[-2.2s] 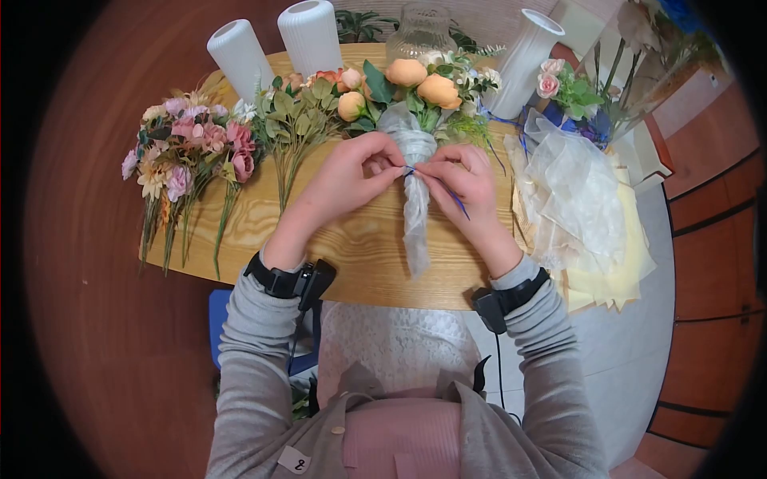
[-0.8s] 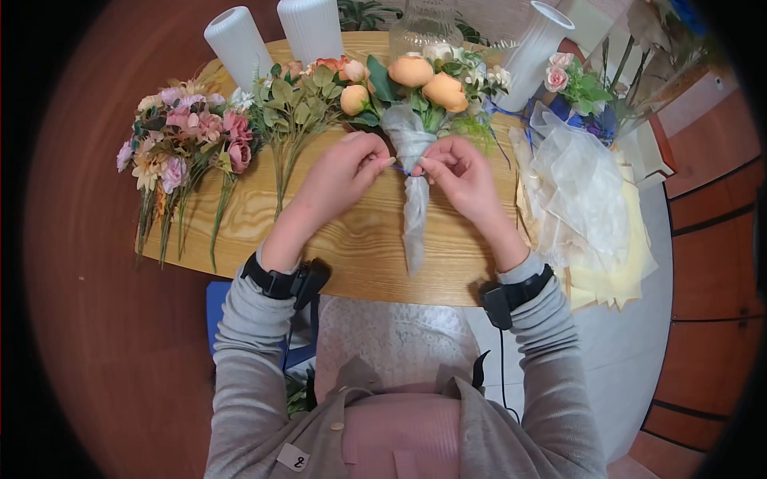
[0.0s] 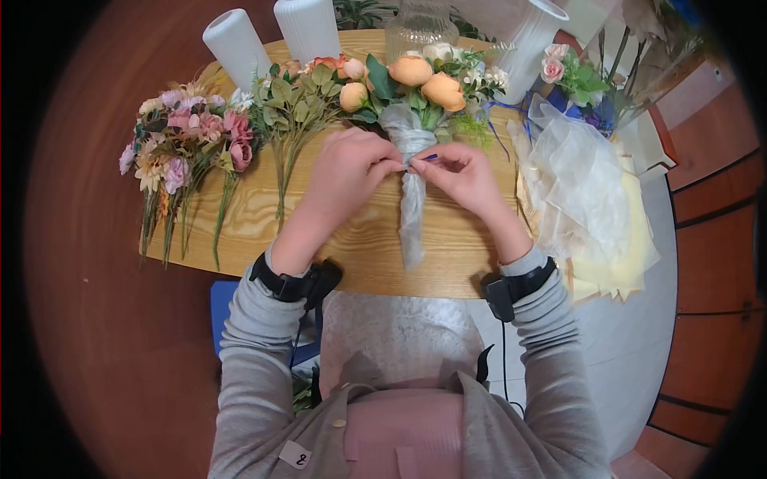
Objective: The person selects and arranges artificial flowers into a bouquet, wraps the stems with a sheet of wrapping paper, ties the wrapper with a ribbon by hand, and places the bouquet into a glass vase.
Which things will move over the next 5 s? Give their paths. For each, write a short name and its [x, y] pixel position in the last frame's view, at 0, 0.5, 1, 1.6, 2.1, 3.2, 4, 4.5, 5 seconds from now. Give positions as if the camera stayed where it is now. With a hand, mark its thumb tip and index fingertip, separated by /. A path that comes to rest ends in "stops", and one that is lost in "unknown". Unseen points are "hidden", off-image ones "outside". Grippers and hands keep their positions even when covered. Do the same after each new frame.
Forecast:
right hand: [418, 167]/[415, 162] [422, 170]/[423, 163] [422, 171]/[425, 164] [424, 171]/[418, 163] [425, 174]/[422, 164] [431, 167]/[429, 161] [430, 169]/[428, 164] [431, 169]/[426, 165] [435, 161]/[431, 147]

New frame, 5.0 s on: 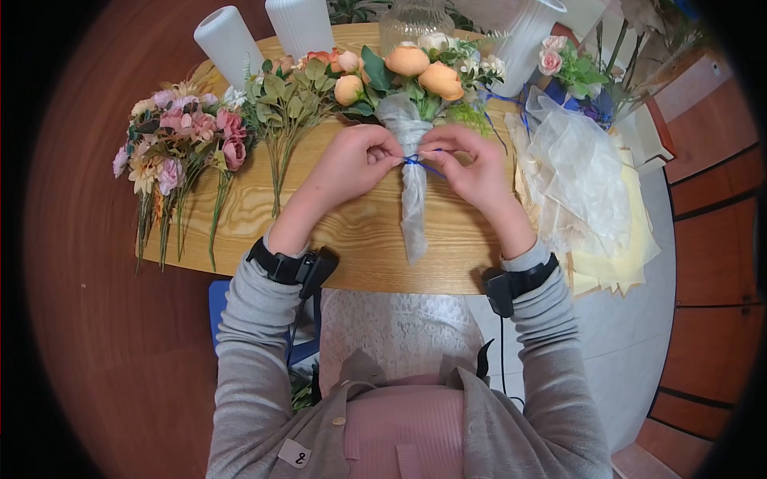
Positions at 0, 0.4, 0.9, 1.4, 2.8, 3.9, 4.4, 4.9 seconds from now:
wrapped bouquet of peach and white flowers: [415, 101] [415, 101] [415, 101] [415, 101] [441, 93] [473, 33] outside outside
thin blue ribbon: [412, 159] [414, 162] [417, 163] [420, 164] [409, 186] [439, 125] outside hidden
left hand: [396, 160]/[398, 155] [384, 165]/[386, 161] [400, 165]/[393, 158] [403, 156]/[395, 156] [415, 221]/[411, 196] [397, 188]/[394, 156] [373, 49]/[374, 41] [384, 2]/outside
right hand: [431, 155]/[428, 141] [445, 159]/[442, 145] [426, 168]/[433, 147] [431, 175]/[436, 155] [403, 164]/[410, 140] [445, 115]/[454, 67] outside [407, 13]/outside

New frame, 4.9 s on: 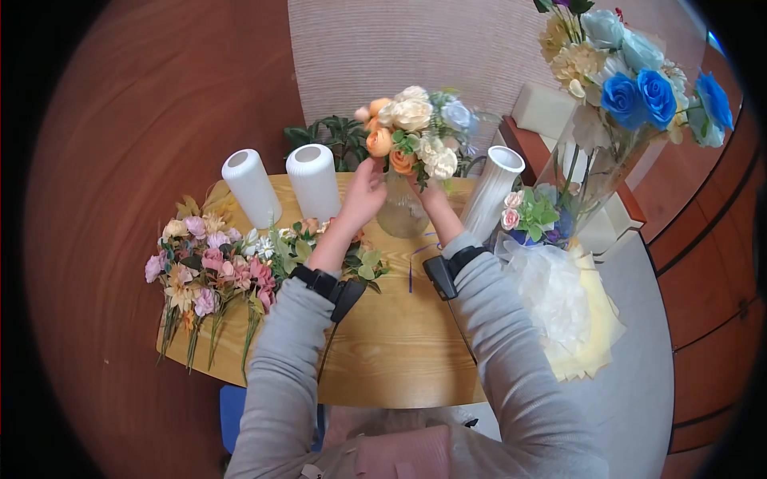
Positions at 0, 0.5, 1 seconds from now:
left hand: [384, 184]/[381, 160] [399, 184]/[382, 150] [413, 197]/[391, 161]
right hand: [399, 178]/[406, 160] [409, 168]/[421, 151] [426, 166]/[429, 162]

